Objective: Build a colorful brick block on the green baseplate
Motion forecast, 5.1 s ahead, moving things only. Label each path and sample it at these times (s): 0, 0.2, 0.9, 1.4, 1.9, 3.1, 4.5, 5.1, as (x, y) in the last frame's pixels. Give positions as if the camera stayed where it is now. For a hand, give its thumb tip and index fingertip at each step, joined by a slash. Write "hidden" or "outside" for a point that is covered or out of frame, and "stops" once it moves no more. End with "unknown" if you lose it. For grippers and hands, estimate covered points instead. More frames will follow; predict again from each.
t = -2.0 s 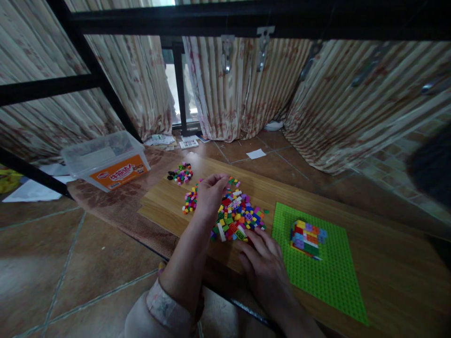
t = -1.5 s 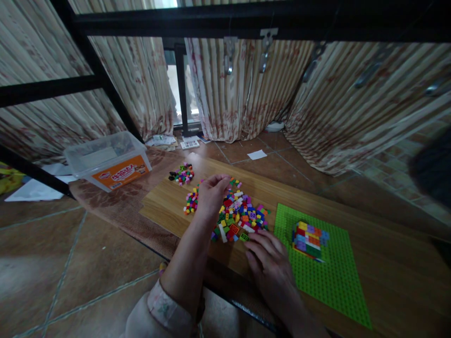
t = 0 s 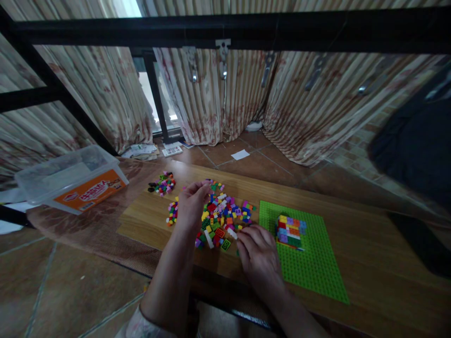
long white brick: (232, 233) (232, 233) (238, 230) (241, 226) (265, 219) (293, 224) stops
left hand: (213, 185)/(211, 187) (214, 185)/(212, 187) (222, 189)/(220, 190) (235, 201)/(237, 201) (266, 218)/(267, 217) (283, 235)/(291, 221) (287, 238)/(292, 219) (217, 198)/(218, 200)
right hand: (241, 242)/(235, 235) (238, 240)/(235, 232) (243, 233)/(239, 232) (247, 232)/(242, 230) (271, 226)/(264, 221) (303, 226)/(301, 225) (308, 225)/(307, 220) (296, 226)/(289, 218)

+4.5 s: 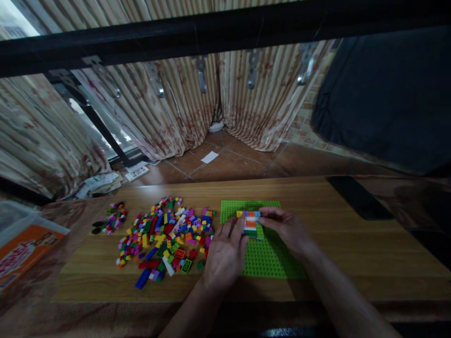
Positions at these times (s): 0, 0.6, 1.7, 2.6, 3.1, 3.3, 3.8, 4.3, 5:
long white brick: (179, 224) hidden hidden (214, 212) (249, 222) (257, 224) (252, 224) stops
left hand: (245, 237)/(246, 217) (169, 219)/(173, 220) (182, 220)/(182, 216) (211, 215)/(210, 208) (241, 226)/(242, 219) (234, 227)/(238, 223) (240, 230)/(247, 224) (242, 236)/(249, 222) (241, 237)/(248, 225)
right hand: (260, 218)/(261, 212) (251, 222)/(248, 214) (253, 225)/(250, 218) (257, 218)/(253, 213) (259, 223)/(254, 222) (266, 226)/(263, 224) (260, 224)/(261, 225) stops

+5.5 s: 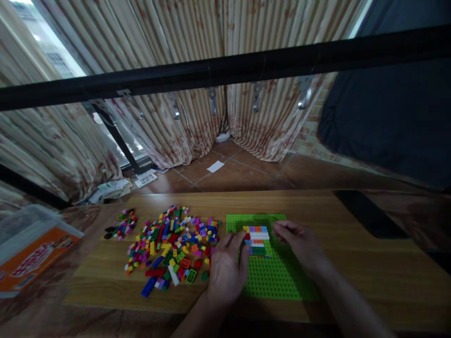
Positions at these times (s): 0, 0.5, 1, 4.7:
left hand: (245, 246)/(248, 233) (250, 248)/(253, 239) (252, 250)/(254, 242) unknown
right hand: (273, 224)/(272, 230) (265, 231)/(264, 227) (264, 231)/(263, 228) (255, 240)/(255, 227)

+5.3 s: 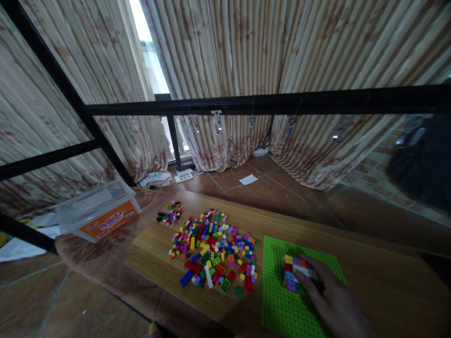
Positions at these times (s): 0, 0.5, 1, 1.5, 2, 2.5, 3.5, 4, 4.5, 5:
short white brick: hidden hidden hidden hidden hidden hidden (278, 261) (248, 242) (224, 227) (224, 227)
right hand: (300, 273)/(299, 259) (301, 273)/(300, 259) (300, 272)/(299, 258) (300, 273)/(299, 258) (301, 273)/(300, 258) (300, 272)/(300, 259) (325, 264)/(312, 257) (316, 269)/(310, 265) (320, 268)/(312, 263) (325, 265)/(314, 261)

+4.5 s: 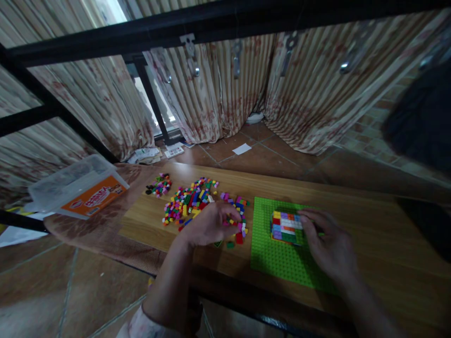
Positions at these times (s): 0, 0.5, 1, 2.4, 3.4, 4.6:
red brick: (239, 238) (239, 237) (267, 226) (295, 228) stops
left hand: (237, 228)/(241, 224) (237, 241)/(243, 240) (269, 232)/(275, 230) (298, 232)/(299, 226) (295, 229)/(298, 227) (290, 239)/(296, 228)

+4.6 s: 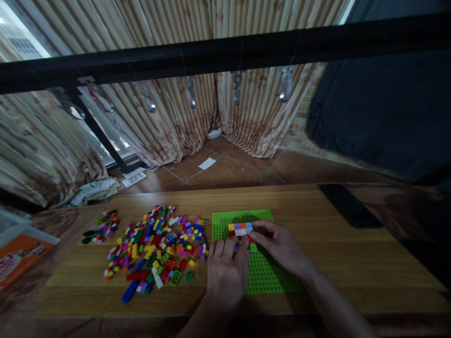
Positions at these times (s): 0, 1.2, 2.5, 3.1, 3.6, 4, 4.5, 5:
lime green brick: (175, 276) (175, 276) (175, 276) (175, 276) (175, 276) (195, 269) (219, 260) (243, 251)
left hand: (246, 252)/(248, 239) (241, 253)/(247, 239) (167, 311)/(170, 287) (180, 287)/(185, 269) (179, 290)/(181, 266) (190, 294)/(195, 278) (238, 252)/(242, 254) (242, 249)/(243, 245)
right hand: (251, 234)/(249, 229) (249, 232)/(248, 228) (272, 256)/(261, 243) (273, 254)/(262, 251) (269, 259)/(258, 248) (270, 265)/(259, 253) stops

